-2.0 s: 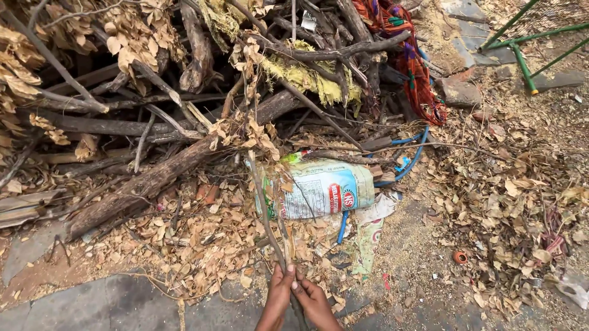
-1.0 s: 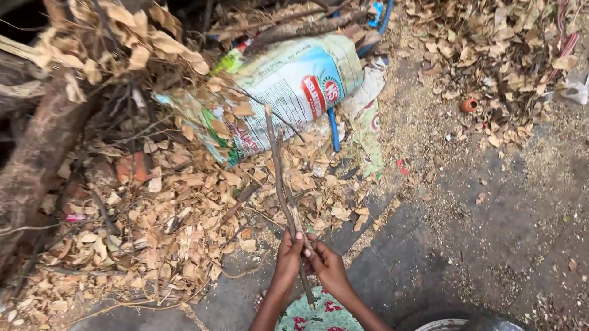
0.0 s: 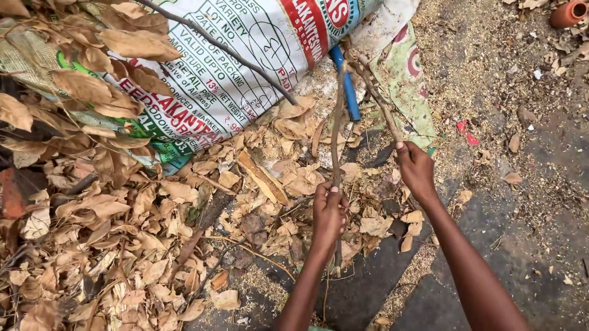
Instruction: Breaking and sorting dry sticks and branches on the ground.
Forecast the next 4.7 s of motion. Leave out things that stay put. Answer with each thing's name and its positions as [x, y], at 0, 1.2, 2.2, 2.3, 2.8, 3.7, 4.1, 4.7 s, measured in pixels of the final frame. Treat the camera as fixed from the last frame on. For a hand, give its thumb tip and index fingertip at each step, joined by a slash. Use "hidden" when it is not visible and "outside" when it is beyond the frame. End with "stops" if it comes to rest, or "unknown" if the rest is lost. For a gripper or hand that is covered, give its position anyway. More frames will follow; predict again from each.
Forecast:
gray-brown stick: [335, 161] [304, 205] [280, 201] [279, 199] [276, 200] [303, 195] stops
crooked stick with peeled bark: [382, 106] [366, 153] [344, 181] [338, 186] [326, 181] [330, 214] stops
orange-faced bark strip: [262, 177] [262, 177] [262, 177] [262, 177] [262, 177] [262, 177] [277, 154] [315, 166]
left hand: [338, 192]/[341, 188] [319, 223]/[321, 220] [298, 215]/[298, 211] [296, 215]/[296, 210] [293, 215]/[291, 209] [295, 205]/[293, 196] [285, 171]/[274, 166] [305, 180]/[304, 168]
right hand: [400, 145]/[396, 152] [420, 165]/[419, 172] [389, 201]/[392, 200] [382, 207]/[383, 203] [383, 211]/[386, 202] [341, 197]/[340, 197] [330, 191]/[329, 190] [318, 174]/[322, 160]

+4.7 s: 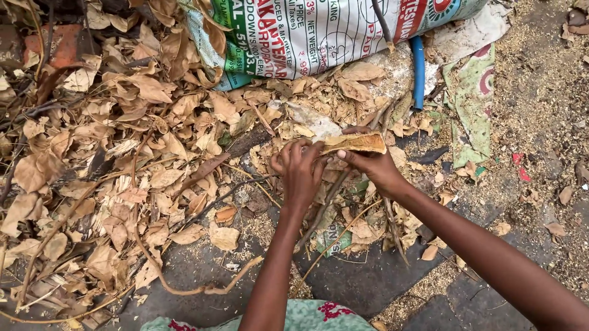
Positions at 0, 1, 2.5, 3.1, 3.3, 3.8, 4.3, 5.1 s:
orange-faced bark strip: [352, 143] [331, 143] hidden hidden hidden hidden hidden hidden
curved tan twig: [175, 291] [175, 291] [175, 291] [169, 297] [189, 288] [265, 251] [285, 251] [304, 180]
left hand: [320, 161]/[319, 146] [256, 166]/[251, 151] [335, 206]/[323, 183] [193, 183]/[171, 175] [154, 214]/[141, 202] [152, 198]/[161, 191] [189, 197]/[194, 204] [174, 179]/[193, 173]

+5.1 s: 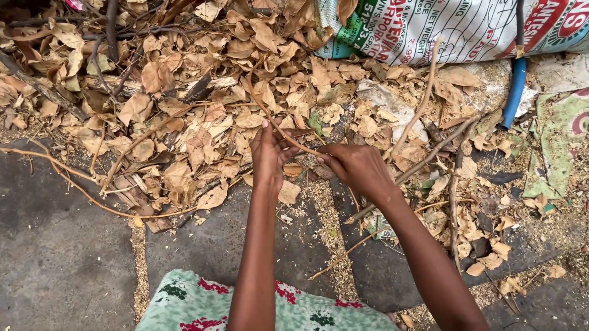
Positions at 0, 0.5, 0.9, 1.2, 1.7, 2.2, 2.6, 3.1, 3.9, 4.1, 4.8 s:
gray-brown stick: [419, 165] [419, 165] [419, 165] [419, 165] [419, 165] [419, 165] [419, 165] [419, 165] [419, 165] [419, 165] [383, 128]
curved tan twig: [382, 158] [383, 147] [374, 161] [378, 163] [375, 185] [341, 217] [337, 220] [334, 219] [355, 174] [359, 177] [386, 168]
long thin yellow branch: [120, 213] [120, 213] [120, 213] [120, 213] [120, 213] [120, 213] [120, 213] [121, 180] [163, 130] [191, 89] [224, 89]
flat splintered wood piece: [141, 204] [141, 204] [141, 204] [141, 204] [141, 204] [141, 204] [141, 204] [139, 179] [181, 108] [250, 83] [286, 81]
short wood sliver: hidden hidden [238, 154] [243, 152] [255, 147] [209, 142] hidden hidden hidden hidden hidden
left hand: [267, 124]/[281, 124] [262, 149]/[261, 140] [250, 182]/[249, 176] [259, 176]/[255, 170] [263, 143]/[267, 146] [220, 146]/[221, 150] [159, 180]/[109, 190] [160, 181]/[161, 189] [227, 130]/[216, 130] [271, 117]/[257, 116] [315, 111]/[306, 117]
right hand: [322, 158]/[321, 157] [318, 155]/[331, 157] [314, 163]/[314, 163] [316, 165]/[317, 164] [307, 182]/[306, 174] [289, 219]/[285, 198] [290, 220]/[285, 201] [288, 221]/[282, 197] [301, 176]/[301, 165] [303, 179]/[307, 168] [326, 166]/[337, 174]

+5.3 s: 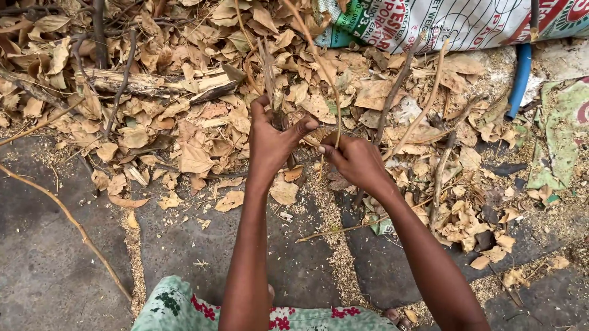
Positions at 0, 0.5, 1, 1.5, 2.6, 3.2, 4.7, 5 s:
gray-brown stick: [384, 118] [375, 145] [384, 144] [391, 122] [434, 114] [449, 123] [433, 169] [441, 168]
curved tan twig: [391, 154] [356, 115] [378, 112] [342, 141] [350, 118] [367, 115] [324, 161] [322, 161]
long thin yellow branch: [322, 69] [404, 55] [447, 53] [336, 73] [304, 64] [320, 44] [274, 68] [271, 69]
flat splintered wood piece: [271, 83] [298, 131] [309, 127] [311, 126] [318, 111] [271, 107] [243, 70] [242, 78]
thin dark gray branch: [230, 176] [230, 176] [197, 137] [175, 112] [237, 151] [272, 122] [255, 73] [251, 80]
left hand: [315, 122]/[275, 101] [297, 162]/[294, 150] [298, 161]/[293, 154] [264, 156]/[274, 148] [274, 148]/[268, 130] [256, 148]/[242, 142] [267, 83]/[285, 92] [269, 91]/[285, 101]
right hand: [322, 150]/[326, 152] [362, 122]/[361, 129] [388, 123]/[386, 130] [351, 153]/[353, 144] [350, 127]/[352, 128] [365, 127]/[370, 126] [348, 172]/[339, 169] [347, 173]/[336, 170]

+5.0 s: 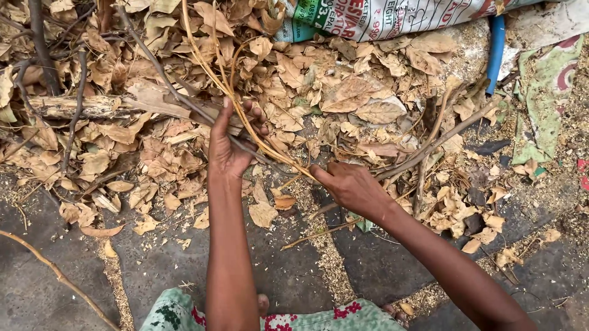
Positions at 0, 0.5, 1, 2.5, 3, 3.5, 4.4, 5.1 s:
gray-brown stick: [416, 158] [417, 153] [425, 132] [346, 87] [361, 117] [356, 75] [334, 67] [332, 71]
curved tan twig: [294, 164] [300, 168] [307, 177] [272, 155] [284, 173] [267, 107] [267, 67] [256, 90]
long thin yellow branch: [216, 81] [209, 77] [186, 103] [128, 149] [146, 136] [111, 80] [141, 3] [123, 26]
flat splintered wood piece: [170, 101] [163, 96] [140, 128] [75, 189] [62, 167] [25, 128] [51, 19] [41, 50]
thin dark gray branch: [184, 101] [181, 96] [159, 120] [90, 174] [92, 156] [81, 106] [108, 12] [94, 48]
left hand: [229, 98]/[248, 106] [238, 100]/[251, 110] [233, 124]/[242, 131] [189, 144]/[195, 131] [204, 144]/[212, 129] [147, 81]/[149, 68] [182, 10]/[152, 9] [172, 41]/[154, 41]
right hand: [323, 173]/[312, 170] [334, 173]/[321, 171] [341, 169]/[334, 175] [294, 124]/[284, 122] [306, 151]/[295, 146] [281, 104]/[292, 99] [278, 70]/[282, 60] [277, 81]/[277, 79]

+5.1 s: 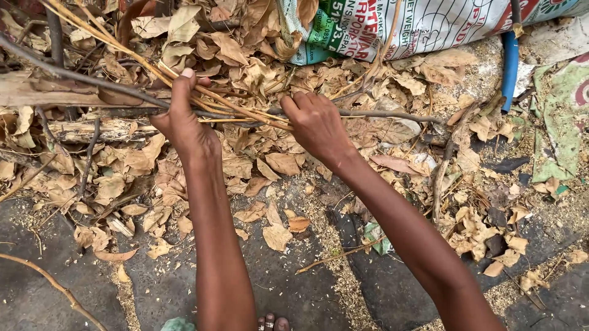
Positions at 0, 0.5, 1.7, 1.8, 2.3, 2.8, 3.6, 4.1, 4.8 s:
gray-brown stick: [359, 113] [446, 79] [412, 151] [412, 151] [412, 151] [412, 151] [412, 151] [424, 132] [563, 168]
curved tan twig: [271, 118] [359, 88] [287, 170] [316, 181] [317, 190] [307, 184] [332, 154] [325, 162] [308, 181]
long thin yellow branch: [143, 63] [287, 31] [154, 139] [157, 145] [163, 135] [157, 106] [227, 52] [200, 64] [137, 134]
flat splintered wood piece: [64, 92] [212, 30] [110, 162] [123, 167] [134, 157] [118, 128] [176, 51] [149, 87] [87, 176]
thin dark gray branch: [115, 86] [257, 35] [114, 149] [113, 153] [133, 143] [128, 116] [195, 53] [167, 75] [107, 158]
left hand: [190, 75]/[172, 76] [317, 54]/[308, 59] [208, 143]/[208, 151] [213, 150]/[213, 159] [221, 150]/[220, 157] [213, 130]/[212, 135] [253, 74]/[261, 80] [240, 93]/[241, 99] [191, 135]/[194, 149]
right hand: [292, 107]/[291, 105] [371, 95]/[377, 87] [300, 180]/[288, 121] [299, 139]/[290, 106] [295, 123]/[311, 123] [301, 128]/[319, 135] [367, 114]/[357, 118] [367, 151]/[361, 148] [320, 171]/[315, 137]

